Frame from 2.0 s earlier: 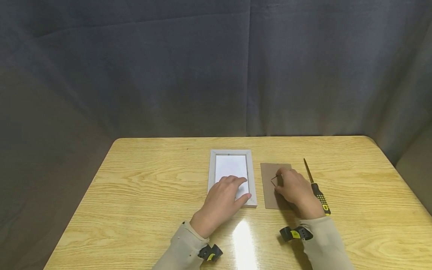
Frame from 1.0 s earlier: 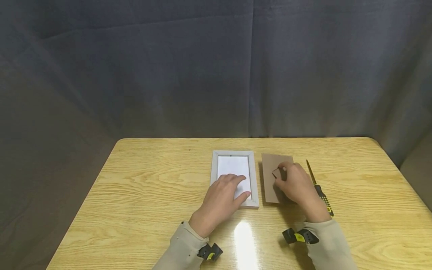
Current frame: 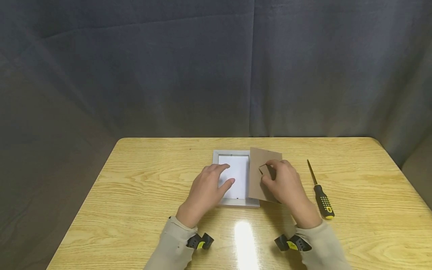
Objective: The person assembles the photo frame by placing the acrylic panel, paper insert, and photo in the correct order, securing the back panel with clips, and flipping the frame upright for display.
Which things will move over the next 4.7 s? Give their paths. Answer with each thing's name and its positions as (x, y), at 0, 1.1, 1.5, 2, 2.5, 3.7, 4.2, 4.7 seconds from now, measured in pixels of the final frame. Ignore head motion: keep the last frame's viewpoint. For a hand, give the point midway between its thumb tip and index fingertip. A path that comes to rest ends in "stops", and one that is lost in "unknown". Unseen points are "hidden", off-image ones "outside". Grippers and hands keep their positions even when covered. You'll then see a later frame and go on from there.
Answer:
brown frame back panel with stand: (266, 175) (246, 179) (240, 179) (236, 180) (235, 178) stops
left hand: (232, 171) (218, 166) (216, 169) (216, 177) (215, 179) unknown
right hand: (265, 168) (246, 172) (241, 173) (236, 175) (232, 172) stops

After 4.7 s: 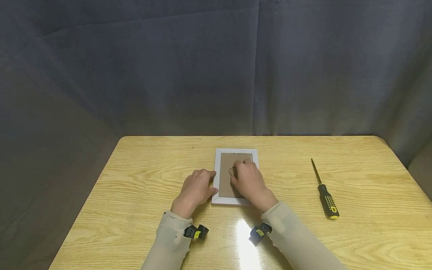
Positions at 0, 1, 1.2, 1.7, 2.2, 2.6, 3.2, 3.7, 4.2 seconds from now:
left hand: (218, 179) (219, 176) (220, 173) (225, 169) (233, 171) (237, 173) (242, 178) (246, 181) (249, 184)
right hand: (234, 171) (234, 168) (236, 167) (242, 167) (246, 170) (258, 165) (277, 161) (295, 166) (312, 172)

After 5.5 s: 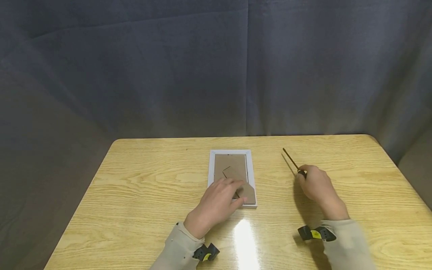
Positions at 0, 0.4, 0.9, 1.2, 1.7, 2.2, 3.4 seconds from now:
black and yellow screwdriver: (302, 173) (296, 168) (288, 167) (283, 167) (270, 172) (260, 171) (253, 169)
left hand: (245, 187) (244, 186) (241, 183) (236, 178) (224, 171) (216, 171) (214, 176)
right hand: (294, 169) (288, 165) (281, 163) (276, 164) (265, 168) (254, 166) (248, 165)

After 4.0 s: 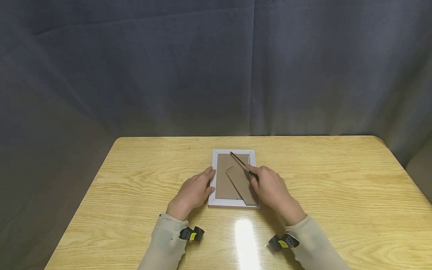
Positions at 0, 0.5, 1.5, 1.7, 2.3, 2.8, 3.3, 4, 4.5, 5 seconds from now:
black and yellow screwdriver: (252, 174) (252, 175) (251, 176) (251, 176) (251, 176) (250, 177) (250, 176) (251, 182) (247, 188) (245, 189)
right hand: (248, 169) (248, 170) (247, 171) (247, 171) (247, 171) (247, 173) (248, 171) (247, 180) (242, 187) (241, 190)

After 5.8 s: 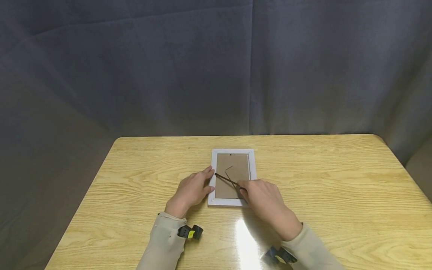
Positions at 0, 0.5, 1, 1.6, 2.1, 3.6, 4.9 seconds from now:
black and yellow screwdriver: (244, 189) (245, 189) (245, 189) (246, 189) (247, 189) (249, 190) (254, 183)
right hand: (241, 189) (241, 189) (241, 189) (241, 186) (241, 186) (243, 188) (249, 180)

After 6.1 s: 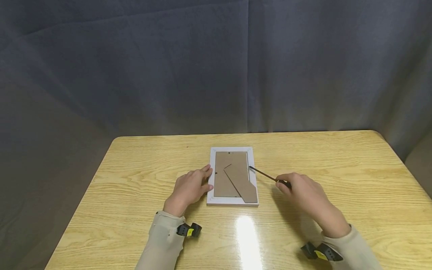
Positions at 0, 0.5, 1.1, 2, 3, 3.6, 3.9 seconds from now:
black and yellow screwdriver: (281, 182) (284, 184) (283, 183) (277, 189) (272, 192) (273, 191) (275, 190)
right hand: (273, 180) (275, 182) (274, 182) (269, 184) (268, 193) (267, 190) (269, 188)

